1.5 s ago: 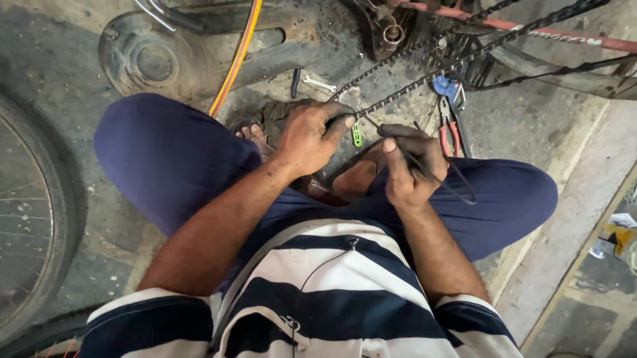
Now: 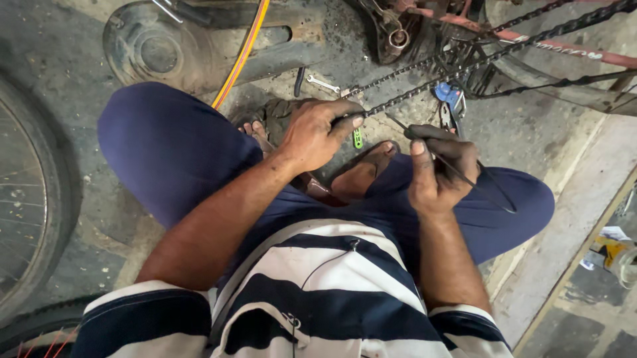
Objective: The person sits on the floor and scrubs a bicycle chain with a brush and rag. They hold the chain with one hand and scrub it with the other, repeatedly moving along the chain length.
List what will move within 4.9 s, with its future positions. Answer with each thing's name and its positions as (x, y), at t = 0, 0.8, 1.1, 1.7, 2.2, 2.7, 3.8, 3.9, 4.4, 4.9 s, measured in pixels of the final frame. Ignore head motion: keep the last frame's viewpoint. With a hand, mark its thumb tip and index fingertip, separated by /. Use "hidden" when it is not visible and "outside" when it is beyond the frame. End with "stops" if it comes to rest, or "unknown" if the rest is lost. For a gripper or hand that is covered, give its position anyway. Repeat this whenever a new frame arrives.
thin brush tool with black loop handle: (446, 159) (482, 152) (449, 147) (461, 119) (456, 118) (435, 135) (445, 133) (433, 133) (445, 126) (438, 133)
right hand: (419, 142)/(433, 146) (453, 143)/(473, 144) (421, 131)/(433, 134) (444, 113)/(454, 115) (431, 113)/(438, 114) (407, 123)/(414, 126) (415, 121)/(426, 122) (408, 125)/(419, 126) (433, 121)/(440, 121) (422, 123)/(431, 125)

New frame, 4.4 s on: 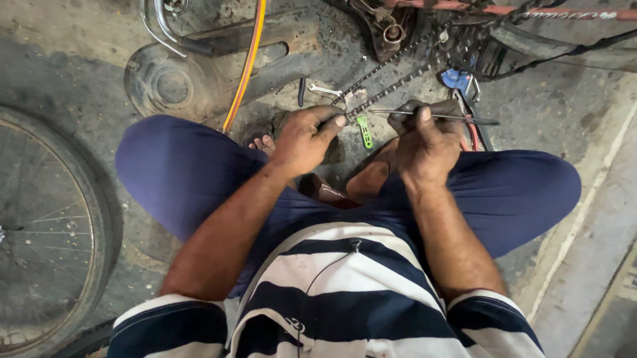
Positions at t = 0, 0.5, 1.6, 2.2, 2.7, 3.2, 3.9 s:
thin brush tool with black loop handle: (436, 116) (429, 124) (386, 137) (434, 151) (402, 126) (400, 123) (382, 137)
right hand: (422, 113)/(430, 112) (410, 117)/(421, 117) (368, 130)/(371, 128) (398, 133)/(407, 137) (372, 121)/(378, 122) (372, 118)/(376, 117) (364, 130)/(363, 125)

